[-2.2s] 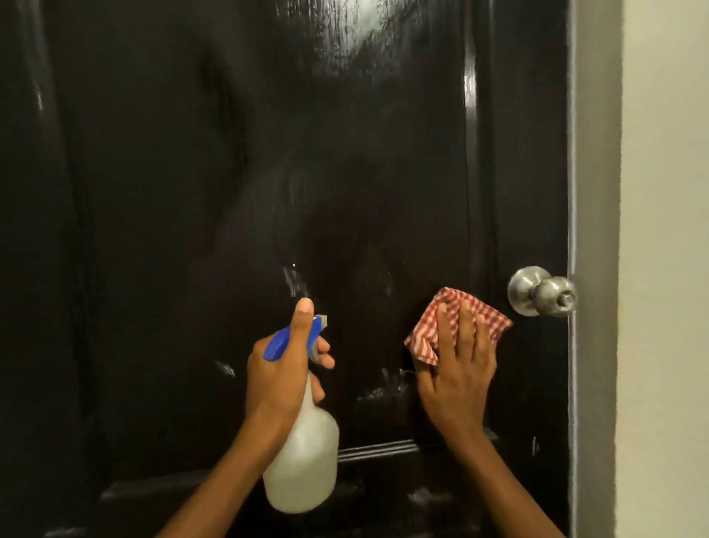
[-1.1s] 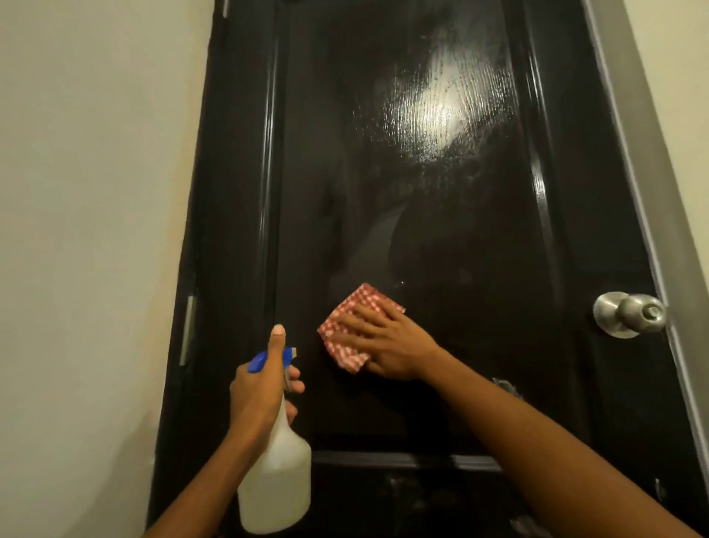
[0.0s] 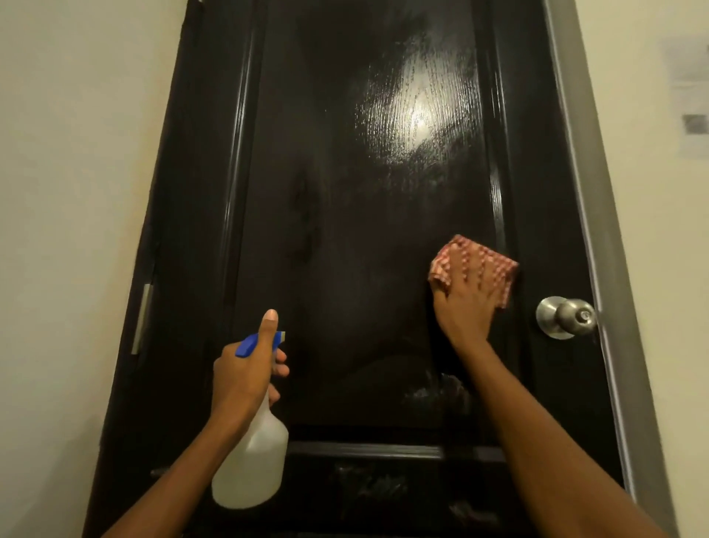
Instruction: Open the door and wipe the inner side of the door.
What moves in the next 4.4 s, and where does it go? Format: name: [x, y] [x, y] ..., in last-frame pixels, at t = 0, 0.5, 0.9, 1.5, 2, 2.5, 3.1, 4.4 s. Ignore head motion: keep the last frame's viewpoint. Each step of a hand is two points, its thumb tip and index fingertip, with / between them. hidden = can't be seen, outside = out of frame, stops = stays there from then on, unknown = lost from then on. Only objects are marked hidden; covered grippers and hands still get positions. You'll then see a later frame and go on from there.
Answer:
white spray bottle with blue trigger head: [257, 439] [310, 484] [326, 488] [363, 503] [420, 495] outside outside outside
red and white checkered cloth: [473, 270] [458, 381] [418, 386] [502, 414] [576, 424] [534, 413] [537, 498] [392, 501]
left hand: [271, 315]/[282, 352] [329, 356]/[337, 398] [343, 360]/[352, 404] [374, 373]/[385, 417] [428, 368]/[438, 408] [410, 420]/[422, 465] [365, 441]/[376, 497] [265, 508]/outside
right hand: [435, 287]/[452, 252] [457, 417]/[445, 372] [414, 427]/[400, 378] [484, 450]/[488, 399] [541, 440]/[570, 403] [498, 431]/[530, 397] [498, 524]/[534, 480] outside/[379, 491]

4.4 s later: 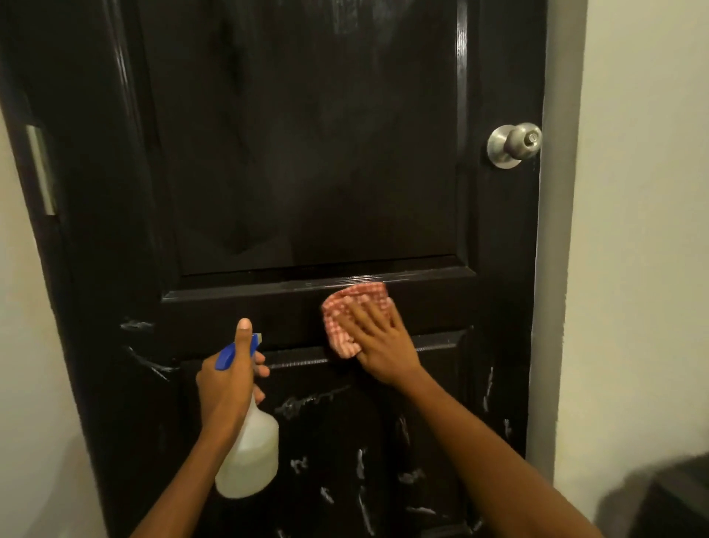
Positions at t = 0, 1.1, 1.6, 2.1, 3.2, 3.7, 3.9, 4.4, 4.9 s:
white spray bottle with blue trigger head: [256, 433] [170, 406] [89, 405] [42, 405] outside [61, 500] [57, 489] [92, 484] outside
red and white checkered cloth: [354, 316] [345, 223] [199, 182] [186, 302] [151, 316] [228, 313] [197, 303] [267, 303] [172, 382]
left hand: [243, 325]/[261, 356] [151, 292]/[175, 325] [61, 281]/[101, 317] [3, 267]/[52, 308] outside/[20, 419] [36, 363]/[79, 388] [37, 353]/[77, 379] [72, 353]/[107, 381] [35, 424]/[83, 447]
right hand: [358, 347]/[343, 310] [316, 250]/[328, 207] [211, 223]/[181, 178] [201, 341]/[164, 306] [179, 342]/[138, 318] [233, 351]/[203, 311] [195, 342]/[171, 301] [262, 337]/[246, 296] [181, 417]/[145, 382]

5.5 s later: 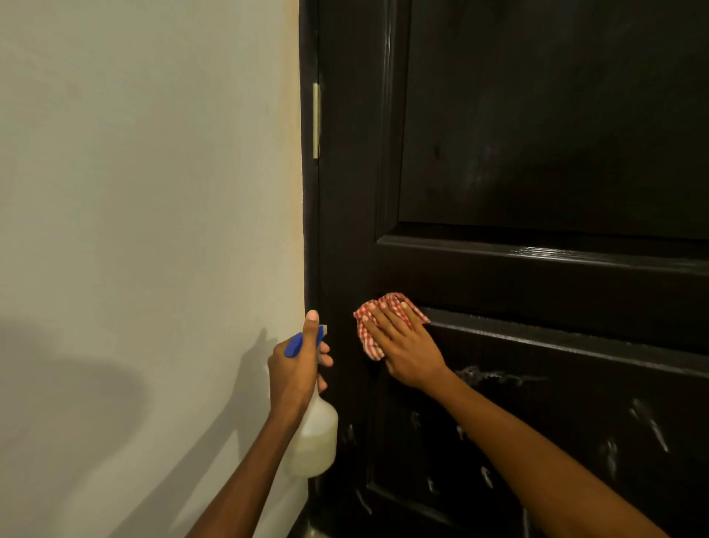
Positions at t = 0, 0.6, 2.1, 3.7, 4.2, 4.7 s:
white spray bottle with blue trigger head: [315, 419] [398, 428] [560, 468] [524, 511] [493, 498] [439, 487]
red and white checkered cloth: [389, 323] [617, 364] outside [696, 432] [621, 406] [562, 385]
left hand: [311, 316]/[327, 342] [399, 330]/[411, 353] [579, 356]/[582, 394] [533, 412]/[534, 448] [495, 400]/[504, 430] [432, 397]/[443, 416]
right hand: [391, 361]/[372, 320] [594, 397]/[610, 352] outside [631, 421]/[692, 411] unknown

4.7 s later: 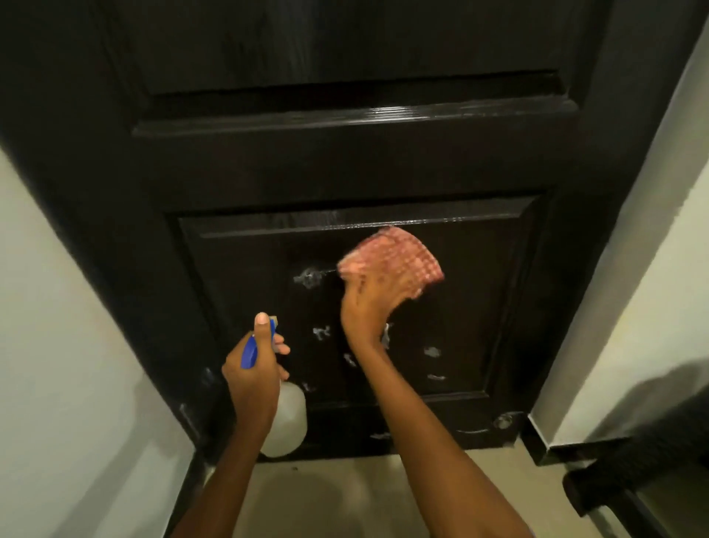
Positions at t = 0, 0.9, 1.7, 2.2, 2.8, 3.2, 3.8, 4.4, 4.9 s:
white spray bottle with blue trigger head: [286, 404] [278, 425] [309, 471] [260, 489] [211, 451] [203, 474] [160, 460] [147, 501] outside
red and white checkered cloth: [391, 261] [382, 281] [457, 370] [315, 390] [251, 308] [249, 379] [212, 286] [128, 247] [223, 429]
left hand: [260, 318]/[281, 332] [252, 342]/[272, 351] [300, 380]/[311, 406] [233, 405]/[248, 415] [169, 387]/[192, 393] [165, 415]/[185, 417] [110, 390]/[142, 394] [88, 439]/[125, 443] [157, 487]/[187, 491]
right hand: [361, 274]/[390, 247] [350, 302]/[369, 270] [449, 356]/[480, 359] [343, 415]/[303, 409] [252, 347]/[227, 320] [276, 402]/[237, 395] [218, 332]/[186, 304] [121, 289]/[88, 251] [250, 448]/[215, 443]

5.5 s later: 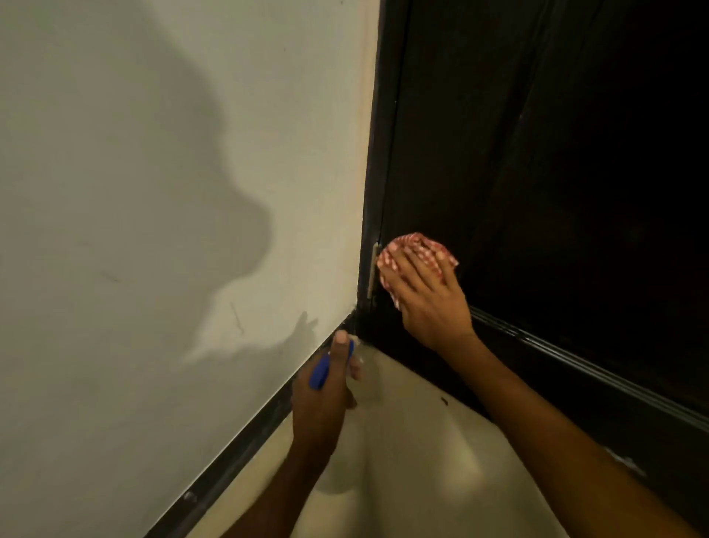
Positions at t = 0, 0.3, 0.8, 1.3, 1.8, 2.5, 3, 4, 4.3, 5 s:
white spray bottle with blue trigger head: [345, 441] [336, 417] [337, 461] [403, 462] [416, 513] [448, 488] [408, 492] outside [687, 535] [691, 388]
red and white checkered cloth: [415, 263] [410, 269] [406, 342] [598, 451] [458, 309] [540, 353] [507, 244] outside outside outside
left hand: [338, 340]/[360, 365] [332, 320]/[352, 342] [349, 343]/[365, 372] [434, 346]/[438, 375] [435, 365]/[445, 381] [472, 348]/[475, 371] [415, 354]/[428, 377] [650, 416]/[620, 427] outside outside
right hand: [404, 296]/[389, 254] [403, 308]/[384, 267] [419, 379]/[391, 351] [652, 490]/[575, 462] [465, 354]/[435, 313] [540, 396]/[508, 350] [484, 291]/[475, 227] outside outside outside

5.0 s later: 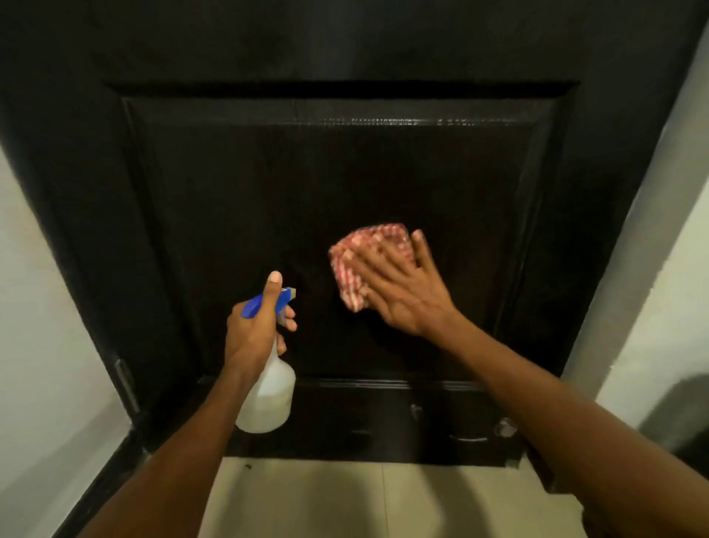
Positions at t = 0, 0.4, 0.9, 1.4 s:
white spray bottle with blue trigger head: [271, 377] [310, 350] [388, 326] [419, 353]
red and white checkered cloth: [370, 261] [371, 285] [537, 198] [523, 273]
left hand: [276, 274]/[296, 304] [313, 232]/[332, 270] [389, 198]/[406, 245] [430, 233]/[441, 281]
right hand: [369, 286]/[355, 250] [362, 318]/[349, 276] [508, 205]/[550, 167] [499, 269]/[554, 259]

